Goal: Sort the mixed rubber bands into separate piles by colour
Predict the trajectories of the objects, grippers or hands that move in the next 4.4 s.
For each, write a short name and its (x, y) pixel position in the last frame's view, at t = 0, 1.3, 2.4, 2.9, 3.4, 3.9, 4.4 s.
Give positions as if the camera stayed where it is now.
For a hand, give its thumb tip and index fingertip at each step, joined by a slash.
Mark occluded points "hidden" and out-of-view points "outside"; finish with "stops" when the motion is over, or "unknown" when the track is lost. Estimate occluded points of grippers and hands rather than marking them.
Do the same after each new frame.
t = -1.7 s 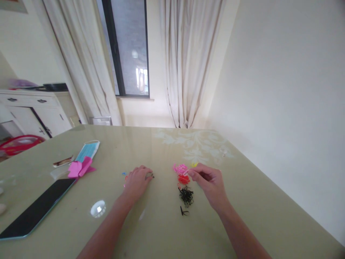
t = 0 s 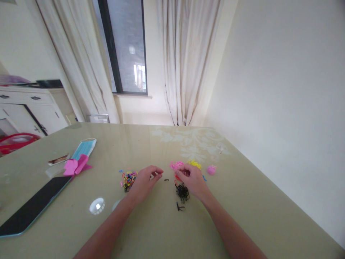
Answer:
black rubber band: (167, 180) (181, 169) (185, 171) (185, 171) (183, 182) hidden hidden
left hand: (162, 175)/(163, 174) (144, 174)/(143, 172) (143, 169)/(147, 168) (146, 170)/(147, 170) (148, 167)/(149, 169) (159, 170)/(158, 169) (171, 178)/(167, 177)
right hand: (176, 170)/(178, 177) (183, 170)/(183, 175) (186, 170)/(187, 176) (186, 171)/(187, 177) (181, 178)/(185, 186) (182, 187)/(187, 193) (171, 183)/(174, 184)

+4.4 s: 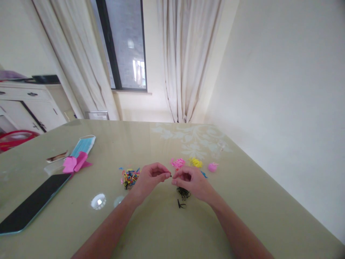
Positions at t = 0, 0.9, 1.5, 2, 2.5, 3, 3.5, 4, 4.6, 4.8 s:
black rubber band: (170, 176) (173, 174) (174, 177) (174, 176) (174, 177) (174, 177) (192, 170) hidden hidden hidden
blue rubber band: (150, 171) (150, 171) (150, 171) (150, 171) (150, 171) (150, 171) (150, 171) (161, 175) (176, 180) (176, 179)
left hand: (172, 175)/(168, 174) (172, 173)/(171, 172) (174, 177)/(172, 175) (175, 178)/(175, 170) (176, 180)/(177, 175) (175, 178)/(175, 174) (148, 171)/(148, 168) (150, 168)/(151, 171) (175, 181)/(176, 180) (176, 180)/(176, 179)
right hand: (173, 180)/(175, 181) (176, 175)/(177, 178) (176, 176)/(177, 179) (176, 177)/(178, 180) (176, 179)/(178, 180) (174, 180)/(178, 181) (193, 170)/(194, 174) (184, 183)/(187, 188) (176, 180)/(177, 183) (176, 179)/(178, 182)

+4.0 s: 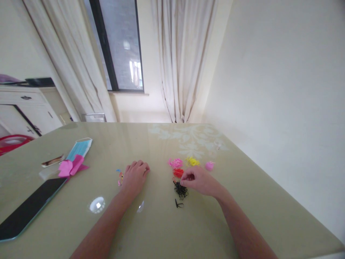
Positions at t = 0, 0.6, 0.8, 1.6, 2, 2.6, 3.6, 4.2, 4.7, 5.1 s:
blue rubber band: (158, 175) (173, 180) (173, 179) (192, 169) hidden hidden hidden hidden hidden hidden
yellow rubber band: hidden hidden hidden hidden hidden (167, 175) (185, 167) hidden hidden hidden
yellow rubber band: hidden hidden hidden hidden hidden hidden hidden hidden (158, 168) (166, 171)
left hand: (148, 170)/(149, 172) (172, 181)/(173, 181) (173, 181)/(173, 179) (138, 171)/(140, 174) (140, 167)/(141, 168) (168, 177)/(165, 175) (149, 169)/(149, 168) (143, 168)/(144, 170) (158, 166)/(159, 166) (167, 170)/(165, 169)
right hand: (182, 183)/(184, 187) (173, 181)/(174, 183) (173, 179)/(176, 182) (193, 166)/(195, 171) (200, 168)/(202, 172) (168, 173)/(169, 174) (184, 166)/(185, 170) (186, 156)/(184, 159) (179, 160)/(177, 164) (167, 173)/(167, 175)

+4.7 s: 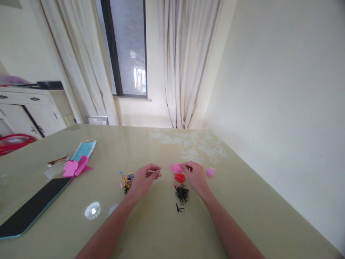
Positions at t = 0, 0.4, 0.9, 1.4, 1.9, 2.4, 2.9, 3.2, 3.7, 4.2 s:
yellow rubber band: (160, 172) (168, 175) (169, 175) (185, 172) (192, 165) hidden hidden hidden hidden hidden
pink rubber band: hidden hidden hidden hidden hidden (169, 175) (172, 178) (175, 174) (184, 167) hidden
left hand: (160, 170)/(160, 170) (169, 173)/(166, 173) (170, 174)/(168, 174) (140, 175)/(140, 177) (143, 169)/(143, 172) (169, 176)/(168, 178) (170, 180)/(171, 181) (166, 179)/(166, 176) (141, 173)/(143, 175) (153, 169)/(154, 169)
right hand: (180, 165)/(178, 168) (168, 177)/(169, 179) (171, 174)/(172, 179) (186, 173)/(187, 178) (194, 162)/(193, 166) (173, 174)/(173, 174) (173, 178)/(173, 180) (177, 172)/(177, 177) (188, 165)/(187, 168) (181, 165)/(179, 168)

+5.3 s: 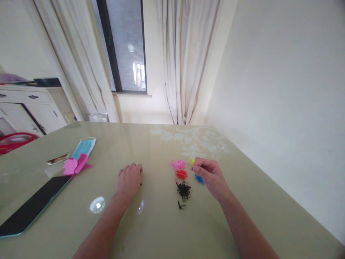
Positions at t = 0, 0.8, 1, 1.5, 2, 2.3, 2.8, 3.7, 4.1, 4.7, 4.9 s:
yellow rubber band: hidden hidden hidden (170, 175) (194, 166) hidden hidden hidden hidden hidden hidden
pink rubber band: hidden hidden hidden hidden hidden hidden (164, 172) (184, 169) hidden hidden hidden
blue rubber band: hidden hidden hidden hidden hidden hidden hidden hidden (161, 177) (168, 175) (170, 174)
left hand: (140, 171)/(140, 174) (144, 167)/(145, 169) (148, 166)/(149, 168) (168, 174)/(168, 172) (142, 172)/(143, 175) (144, 167)/(146, 169) (165, 172)/(164, 172) (155, 169)/(158, 169) (161, 173)/(162, 172) (170, 173)/(168, 173) (170, 173)/(168, 173)
right hand: (192, 166)/(194, 172) (201, 166)/(201, 170) (190, 166)/(189, 170) (174, 174)/(175, 178) (197, 165)/(196, 170) (199, 157)/(198, 161) (182, 164)/(181, 168) (189, 166)/(188, 170) (182, 161)/(180, 164) (168, 173)/(169, 175) (170, 171)/(172, 177)

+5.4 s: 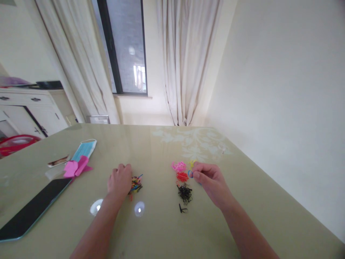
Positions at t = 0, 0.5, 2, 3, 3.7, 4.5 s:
pink rubber band: hidden hidden hidden hidden (153, 166) (183, 166)
left hand: (128, 170)/(130, 172) (130, 168)/(132, 170) (138, 175)/(140, 177) (145, 165)/(147, 166) (153, 166)/(153, 167) (153, 173)/(152, 170)
right hand: (192, 173)/(191, 178) (199, 170)/(201, 176) (197, 164)/(197, 168) (183, 170)/(181, 172) (185, 163)/(182, 166) (184, 166)/(184, 168)

